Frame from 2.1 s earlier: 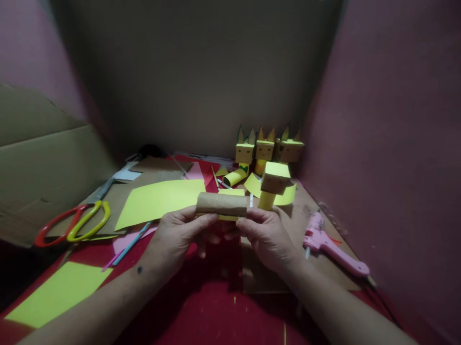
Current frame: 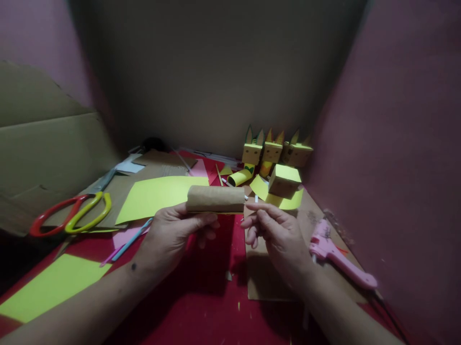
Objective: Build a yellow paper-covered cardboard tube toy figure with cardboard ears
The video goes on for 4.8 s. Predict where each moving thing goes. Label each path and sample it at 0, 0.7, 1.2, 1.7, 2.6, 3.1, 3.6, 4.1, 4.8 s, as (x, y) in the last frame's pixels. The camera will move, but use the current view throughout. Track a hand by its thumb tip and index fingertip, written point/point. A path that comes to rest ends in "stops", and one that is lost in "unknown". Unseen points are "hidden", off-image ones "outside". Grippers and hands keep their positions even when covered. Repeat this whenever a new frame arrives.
brown cardboard tube: (216, 199) (205, 189) (212, 200) (229, 216) (229, 217) (227, 223) (226, 228) (224, 235) (227, 230)
yellow paper wrapper: (218, 212) (209, 206) (219, 198) (228, 191) (234, 204) (229, 202) (226, 223) (220, 227) (230, 225)
left hand: (219, 216)/(217, 216) (211, 206)/(207, 206) (211, 215)/(208, 209) (226, 232)/(227, 224) (228, 230)/(224, 237) (227, 229)/(222, 237) (225, 228)/(234, 230) (223, 227)/(227, 231) (222, 215)/(224, 208)
right hand: (255, 209)/(248, 210) (246, 223)/(253, 226) (244, 221)/(255, 223) (260, 204)/(253, 206) (258, 232)/(246, 206) (231, 245)/(231, 208) (230, 238)/(231, 219) (229, 242)/(232, 220) (240, 229)/(240, 215)

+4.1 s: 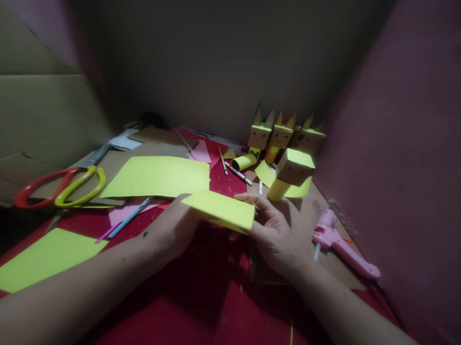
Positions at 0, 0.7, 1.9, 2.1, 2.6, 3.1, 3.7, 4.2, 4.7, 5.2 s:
brown cardboard tube: (228, 218) (232, 214) (233, 213) (232, 213) (234, 215) (239, 213) (238, 206) (237, 205) (234, 214) (233, 217)
yellow paper wrapper: (223, 210) (235, 209) (234, 210) (232, 211) (236, 211) (242, 210) (238, 205) (240, 204) (237, 211) (236, 214)
left hand: (227, 210)/(231, 215) (228, 198)/(229, 190) (229, 202)/(239, 199) (232, 196)/(237, 199) (229, 208)/(238, 200) (238, 218)/(245, 198) (219, 193)/(224, 182) (217, 198)/(216, 186) (215, 201)/(224, 201) (217, 201)/(223, 206)
right hand: (234, 225)/(237, 203) (246, 213)/(246, 199) (247, 213)/(243, 197) (247, 214)/(244, 195) (247, 216)/(246, 198) (249, 208)/(247, 195) (254, 199)/(249, 195) (250, 207)/(252, 193) (251, 208)/(246, 197) (252, 210)/(247, 200)

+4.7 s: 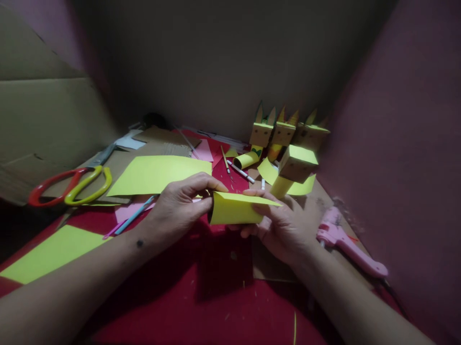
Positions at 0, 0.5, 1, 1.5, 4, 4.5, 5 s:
red and yellow handled scissors: (84, 178) (84, 178) (84, 178) (84, 178) hidden hidden (145, 226)
right hand: (253, 204)/(248, 194) (254, 206)/(249, 196) (255, 220)/(252, 194) (251, 216)/(253, 196) (255, 204)/(248, 192) (255, 206)/(248, 192) (252, 210)/(243, 195)

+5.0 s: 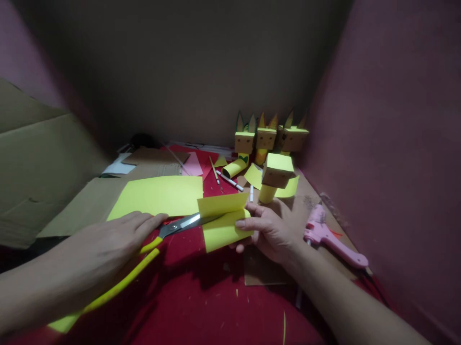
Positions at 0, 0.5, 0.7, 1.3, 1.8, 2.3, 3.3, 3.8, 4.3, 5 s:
brown cardboard tube: (228, 231) (227, 233) (227, 233) (226, 237) (226, 238) (225, 241) (224, 243) (224, 245) (220, 243) (216, 234)
yellow paper wrapper: (226, 223) (225, 224) (225, 224) (224, 228) (224, 229) (222, 232) (221, 236) (224, 244) (220, 242) (216, 233)
red and yellow handled scissors: (143, 251) (144, 249) (144, 249) hidden hidden hidden (159, 250) hidden hidden (141, 204)
right hand: (235, 227)/(228, 210) (234, 226)/(228, 212) (235, 227)/(228, 213) (234, 231)/(228, 217) (235, 231)/(226, 215) (234, 237)/(225, 217) (232, 240)/(223, 221) (230, 240)/(226, 223) (231, 245)/(228, 220) (230, 250)/(226, 228)

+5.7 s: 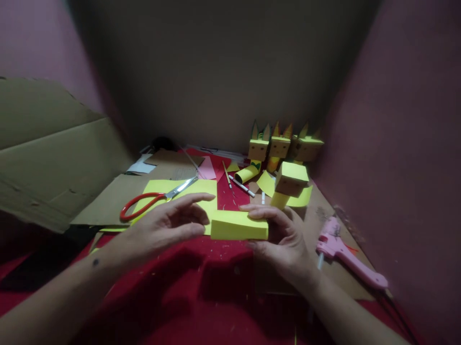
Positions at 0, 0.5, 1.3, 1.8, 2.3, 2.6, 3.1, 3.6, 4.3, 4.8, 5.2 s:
left hand: (203, 225)/(211, 197) (226, 224)/(231, 217) (222, 225)/(225, 211) (221, 227)/(221, 220) (222, 226)/(219, 219) (222, 226)/(219, 218) (223, 221)/(224, 204) (228, 221)/(228, 210) (231, 228)/(234, 215) (228, 226)/(226, 223) (228, 230)/(226, 227)
right hand: (246, 242)/(254, 218) (245, 240)/(254, 217) (243, 239)/(247, 220) (244, 239)/(248, 222) (241, 243)/(252, 217) (243, 241)/(252, 218) (245, 240)/(253, 212) (243, 239)/(251, 213) (241, 243)/(244, 210) (307, 229)/(302, 222) (345, 259)/(343, 241)

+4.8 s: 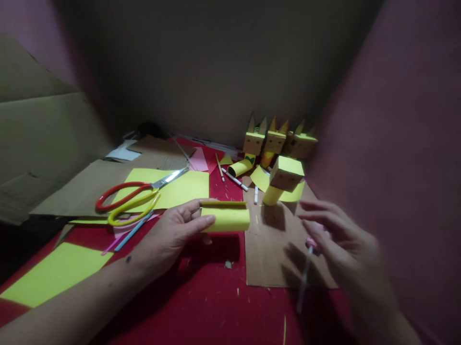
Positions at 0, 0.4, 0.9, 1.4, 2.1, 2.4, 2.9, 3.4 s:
brown cardboard tube: (225, 219) (226, 220) (229, 224) (232, 229) (233, 230) (234, 230) (239, 235) (240, 237)
yellow paper wrapper: (225, 218) (226, 218) (229, 222) (232, 227) (233, 228) (234, 228) (239, 233) (240, 235)
left hand: (221, 218)/(219, 216) (222, 223)/(218, 220) (227, 223)/(227, 211) (230, 228)/(230, 213) (233, 230)/(233, 214) (231, 230)/(232, 212) (236, 238)/(239, 220) (235, 240)/(239, 221)
right hand: (302, 223)/(297, 216) (332, 253)/(330, 235) (247, 261)/(232, 245) (248, 269)/(231, 249) (256, 264)/(240, 256) (250, 274)/(231, 270) (254, 239)/(245, 240) (257, 239)/(251, 244)

